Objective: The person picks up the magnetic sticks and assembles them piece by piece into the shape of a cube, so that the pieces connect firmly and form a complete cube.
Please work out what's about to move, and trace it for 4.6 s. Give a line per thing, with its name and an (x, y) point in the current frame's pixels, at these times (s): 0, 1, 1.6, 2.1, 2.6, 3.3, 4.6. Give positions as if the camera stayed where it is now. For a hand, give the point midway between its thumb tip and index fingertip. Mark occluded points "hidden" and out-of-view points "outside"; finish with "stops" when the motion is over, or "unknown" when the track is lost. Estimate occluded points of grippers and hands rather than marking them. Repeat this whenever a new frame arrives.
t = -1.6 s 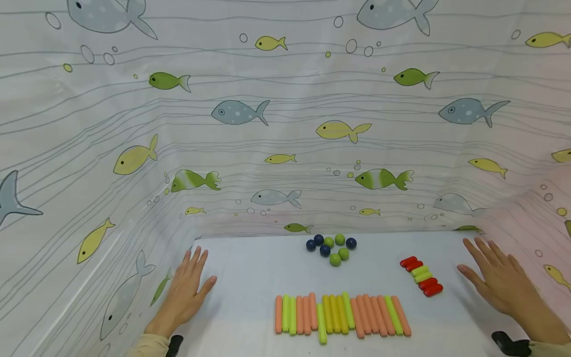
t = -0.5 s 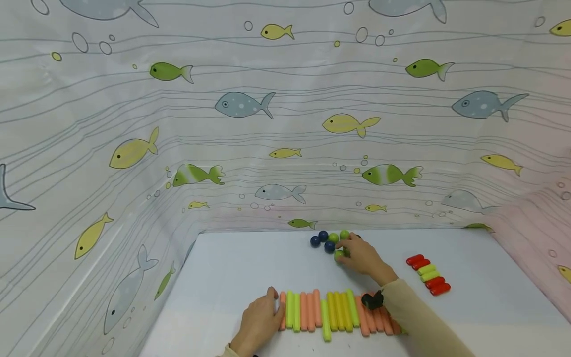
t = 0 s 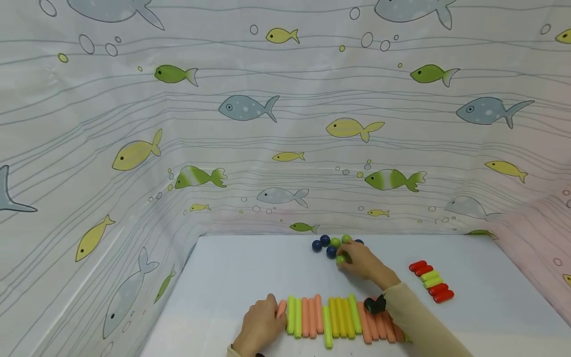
long pink magnetic stick: (281, 310) (302, 280) (298, 276) stops
green magnetic ball: (341, 261) (306, 254) (299, 256) stops
long lime magnetic stick: (291, 315) (291, 315) (291, 315) (291, 315) (291, 319) (315, 275) (315, 257)
left hand: (275, 316) (299, 278) (295, 274) stops
right hand: (334, 263) (301, 255) (297, 255) (292, 294) (289, 302) (320, 266) (323, 259)

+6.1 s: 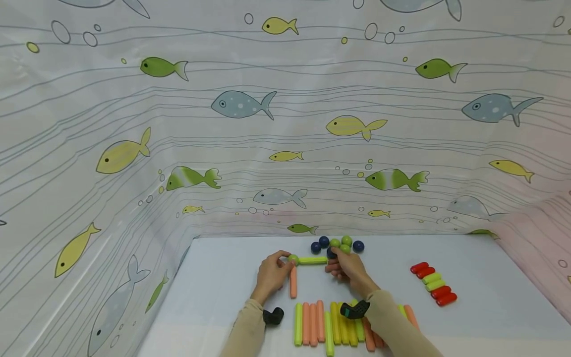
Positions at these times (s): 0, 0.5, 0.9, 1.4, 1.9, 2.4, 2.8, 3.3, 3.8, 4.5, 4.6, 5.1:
long pink magnetic stick: (294, 282) (291, 281) (291, 281) (290, 281) (290, 282) (290, 281) (290, 281) (291, 280) (283, 290) (280, 299) (280, 299) (285, 306)
green magnetic ball: (294, 260) (292, 259) (292, 259) (291, 260) (291, 260) (291, 259) (291, 258) (291, 259) (279, 268) hidden hidden hidden
long lime magnetic stick: (312, 261) (311, 258) (310, 258) (310, 259) (310, 260) (310, 259) (310, 259) (310, 258) (297, 264) (286, 267) (288, 266) (282, 269)
dark blue magnetic ball: (332, 253) (330, 256) (330, 256) (330, 258) (330, 258) (330, 258) (330, 258) (330, 256) (316, 257) (301, 255) (302, 255) (292, 256)
long lime magnetic stick: (298, 324) (298, 324) (298, 324) (298, 324) (297, 320) (323, 280) (333, 284) (335, 273) (327, 275) (316, 271) (317, 271) (310, 266)
left hand: (288, 259) (286, 259) (286, 259) (286, 259) (285, 259) (285, 259) (285, 259) (285, 260) (272, 270) (263, 273) (269, 271) (272, 278)
right hand: (325, 258) (324, 263) (322, 266) (295, 308) (292, 317) (316, 281) (327, 282) (330, 275) (330, 279) (319, 289) (316, 296) (305, 316)

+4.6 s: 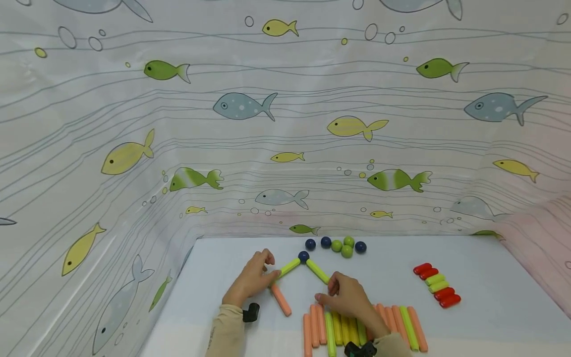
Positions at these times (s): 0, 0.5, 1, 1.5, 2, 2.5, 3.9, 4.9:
long pink magnetic stick: (281, 299) (286, 307) (295, 295) (299, 300) stops
long lime magnetic stick: (289, 267) (284, 270) (276, 269) (278, 276) (280, 281) stops
dark blue magnetic ball: (303, 256) (294, 256) (278, 253) (278, 255) (279, 255) (278, 257) (285, 262) (282, 260)
long lime magnetic stick: (319, 272) (311, 266) (297, 253) (298, 254) (298, 254) (299, 256) stops
green magnetic ball: (347, 251) (347, 251) (347, 251) (347, 251) (346, 254) (337, 262) (325, 259) (321, 259)
dark blue magnetic ball: (360, 247) (360, 247) (360, 247) (361, 246) (375, 244) (375, 244) (375, 244) (428, 292)
left hand: (271, 272) (274, 278) (271, 274) (272, 267) (278, 255) (278, 259) (283, 262) (273, 265)
right hand: (317, 297) (306, 317) (305, 312) (343, 257) (339, 256) (331, 263) (320, 260) (419, 293)

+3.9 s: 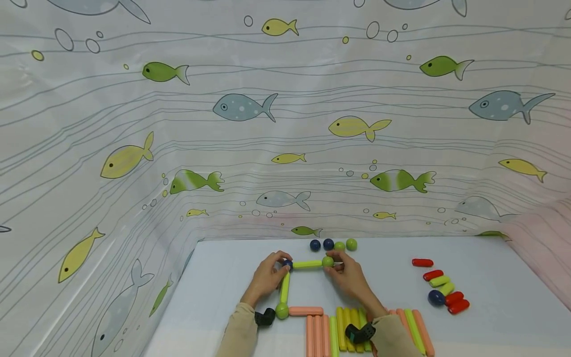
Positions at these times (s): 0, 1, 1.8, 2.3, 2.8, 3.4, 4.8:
long pink magnetic stick: (306, 311) (306, 311) (308, 308) (309, 311) (311, 306) (314, 300) (307, 298)
long lime magnetic stick: (285, 289) (285, 289) (285, 289) (284, 276) stops
dark blue magnetic ball: (436, 297) (435, 296) (428, 287) (422, 280) (360, 281) (333, 292) (327, 294)
long pink magnetic stick: (310, 337) (310, 337) (310, 337) (310, 337) (310, 337) (310, 337) (299, 332)
left hand: (285, 265) (275, 268) (292, 301) (295, 314) (298, 310) (300, 304) (293, 302)
right hand: (322, 263) (424, 296) (419, 295) (413, 283) (354, 283) (325, 294) (296, 342)

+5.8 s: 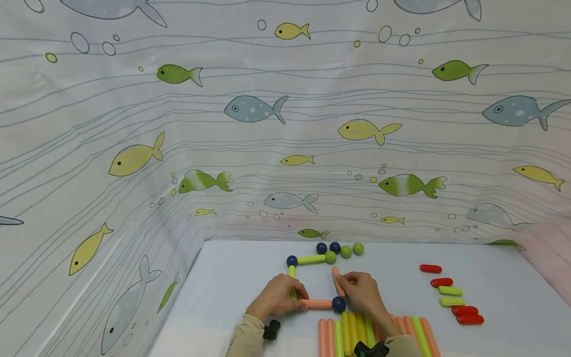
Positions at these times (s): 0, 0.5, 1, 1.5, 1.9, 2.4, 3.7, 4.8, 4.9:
long pink magnetic stick: (317, 303) (319, 303) (317, 299) (312, 294) (310, 295) (322, 298) (328, 299) stops
green magnetic ball: hidden hidden hidden (290, 294) (289, 293) (301, 294) (303, 296) (303, 296) hidden
long lime magnetic stick: (292, 275) (293, 274) (292, 273) (290, 275) (292, 275) (304, 275) stops
dark blue magnetic ball: (292, 261) (293, 261) (292, 259) (292, 254) (293, 255) (306, 256) stops
long lime magnetic stick: (311, 259) (312, 259) (312, 259) (312, 255) (313, 255) (326, 258) stops
green magnetic ball: (330, 257) (331, 257) (331, 257) (331, 255) (331, 254) (345, 258) stops
dark blue magnetic ball: (338, 304) (340, 302) (337, 298) (333, 294) (337, 291) hidden hidden hidden hidden
long pink magnetic stick: (323, 338) (323, 338) (323, 338) (323, 338) (323, 338) (323, 338) (322, 289) (319, 283) (320, 282)
left hand: (303, 307) (304, 307) (302, 303) (293, 286) (294, 290) (306, 295) (301, 298) (305, 293) (308, 290)
right hand: (335, 280) (333, 276) (331, 274) (331, 278) (324, 283) (334, 288) (319, 279) (324, 271) (325, 272)

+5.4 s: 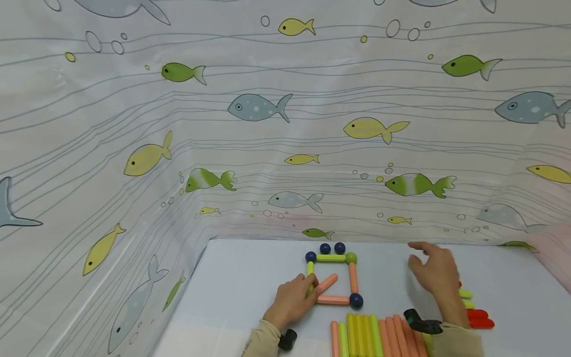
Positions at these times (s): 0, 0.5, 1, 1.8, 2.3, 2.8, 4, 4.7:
short red magnetic stick: (439, 272) (439, 272) (425, 265) (402, 252) (344, 266) (340, 269) (342, 268) hidden
green magnetic ball: (387, 257) (426, 271) (409, 301) stops
green magnetic ball: (401, 259) (401, 259) (401, 259) (389, 256) (389, 254) (389, 254) (389, 254) hidden
right hand: (406, 253) (428, 271) (420, 269) (400, 247) (346, 260) (342, 261) (342, 259) (360, 246)

